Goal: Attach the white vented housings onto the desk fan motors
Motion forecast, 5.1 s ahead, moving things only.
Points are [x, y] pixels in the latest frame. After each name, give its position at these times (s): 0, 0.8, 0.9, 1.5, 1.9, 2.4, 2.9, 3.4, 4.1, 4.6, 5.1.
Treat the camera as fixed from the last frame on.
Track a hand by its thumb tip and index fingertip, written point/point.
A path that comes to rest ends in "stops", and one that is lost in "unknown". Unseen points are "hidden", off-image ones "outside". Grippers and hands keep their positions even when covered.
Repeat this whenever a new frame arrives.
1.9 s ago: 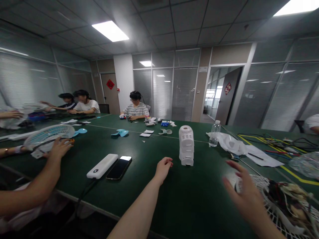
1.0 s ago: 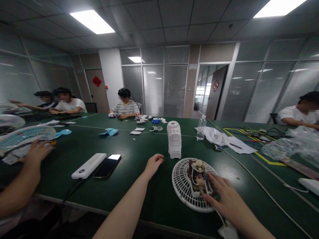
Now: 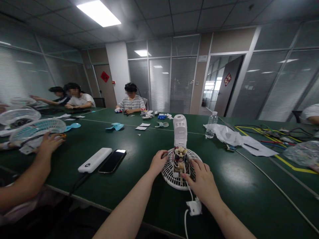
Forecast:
white fan grille with exposed motor: [181, 167] [182, 166] [182, 167] [182, 166] [182, 166] [183, 168] [188, 170] [189, 171] [192, 173] stops
white vented motor housing: [180, 126] [180, 126] [176, 125] [178, 125] [192, 126] [195, 147] [196, 150] [190, 152] [191, 154] [191, 157] [191, 158]
left hand: [167, 157]/[168, 152] [168, 156]/[170, 151] [168, 156]/[170, 151] [167, 156]/[169, 151] [167, 156]/[169, 151] [175, 174]/[176, 149] [185, 177]/[176, 146] [187, 175]/[179, 147] [187, 175]/[181, 150] [187, 177]/[180, 150] [186, 174]/[180, 151]
right hand: [186, 172]/[190, 159] [187, 138]/[186, 134] [181, 130]/[184, 124] [177, 125]/[185, 122] [193, 128]/[200, 128] [200, 153]/[206, 149] [194, 157]/[206, 144] [192, 161]/[198, 145] [197, 162]/[198, 144] [198, 167]/[197, 146] [197, 169]/[196, 147]

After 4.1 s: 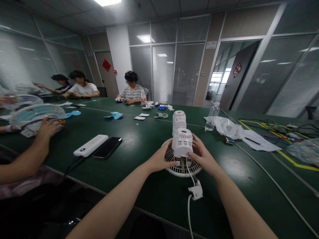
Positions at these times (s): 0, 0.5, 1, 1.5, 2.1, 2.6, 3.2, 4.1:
right hand: [189, 151]/[192, 134] [189, 156]/[192, 135] [188, 158]/[190, 137] stops

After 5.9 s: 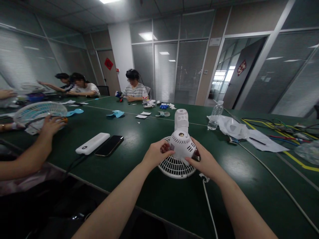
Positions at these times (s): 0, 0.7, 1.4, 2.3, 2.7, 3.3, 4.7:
left hand: [173, 152]/[169, 147] [173, 155]/[170, 139] [174, 156]/[172, 140] [174, 157]/[172, 140] [173, 158]/[171, 136] [171, 154]/[167, 134] [165, 145]/[167, 140]
right hand: [188, 157]/[190, 138] [187, 160]/[190, 138] [187, 158]/[190, 138] [188, 160]/[189, 139] [186, 161]/[192, 136] [187, 160]/[190, 139] [196, 155]/[191, 142]

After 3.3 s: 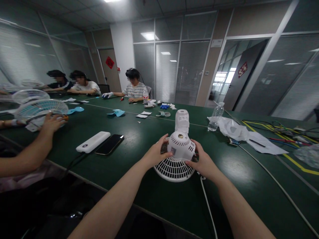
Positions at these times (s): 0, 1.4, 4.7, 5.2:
white fan grille with exposed motor: [174, 164] [179, 160] [272, 196] [272, 196]
white vented motor housing: [181, 146] [182, 147] [239, 130] [231, 139]
left hand: [171, 154]/[168, 134] [165, 145]/[168, 140] [161, 144]/[163, 145] [161, 144]/[163, 145]
right hand: [187, 161]/[191, 140] [196, 155]/[192, 143] [240, 139]/[260, 127] [225, 145]/[236, 142]

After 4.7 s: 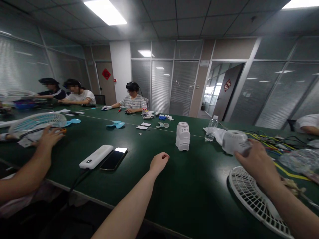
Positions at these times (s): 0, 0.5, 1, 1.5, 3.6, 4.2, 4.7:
white fan grille with exposed motor: [267, 200] [267, 200] hidden hidden [187, 166] [192, 170] [194, 172]
white vented motor housing: [235, 143] [228, 149] [228, 156] stops
white vented motor housing: [183, 133] [183, 133] [183, 133] [183, 133] [208, 142] [196, 154] [193, 154]
left hand: [167, 157]/[169, 158] [167, 156]/[169, 157] [167, 157]/[169, 158] [170, 158]/[171, 158] [178, 171]/[179, 153] [183, 163]/[181, 149] [190, 169]/[184, 150]
right hand: [237, 150]/[250, 140] [224, 155]/[233, 152] unknown

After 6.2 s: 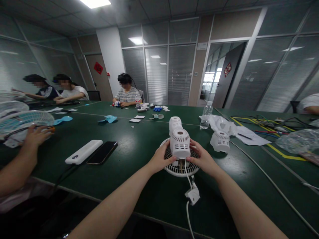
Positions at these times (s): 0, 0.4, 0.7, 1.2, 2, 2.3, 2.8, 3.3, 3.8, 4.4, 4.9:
left hand: [177, 157]/[173, 139] [176, 157]/[172, 139] [175, 158]/[170, 138] [177, 160]/[173, 139] [177, 165]/[173, 142] [178, 164]/[174, 141] [178, 164]/[171, 137] [178, 165]/[172, 138] [177, 166]/[172, 138] [175, 160]/[172, 141] [176, 158]/[173, 140]
right hand: [187, 157]/[189, 138] [187, 157]/[188, 139] [187, 158]/[189, 138] [186, 158]/[189, 140] [186, 158]/[188, 140] [186, 158]/[188, 140] [187, 157]/[190, 136] [188, 156]/[191, 136] [191, 154]/[191, 140] [187, 161]/[189, 139] [186, 163]/[189, 139]

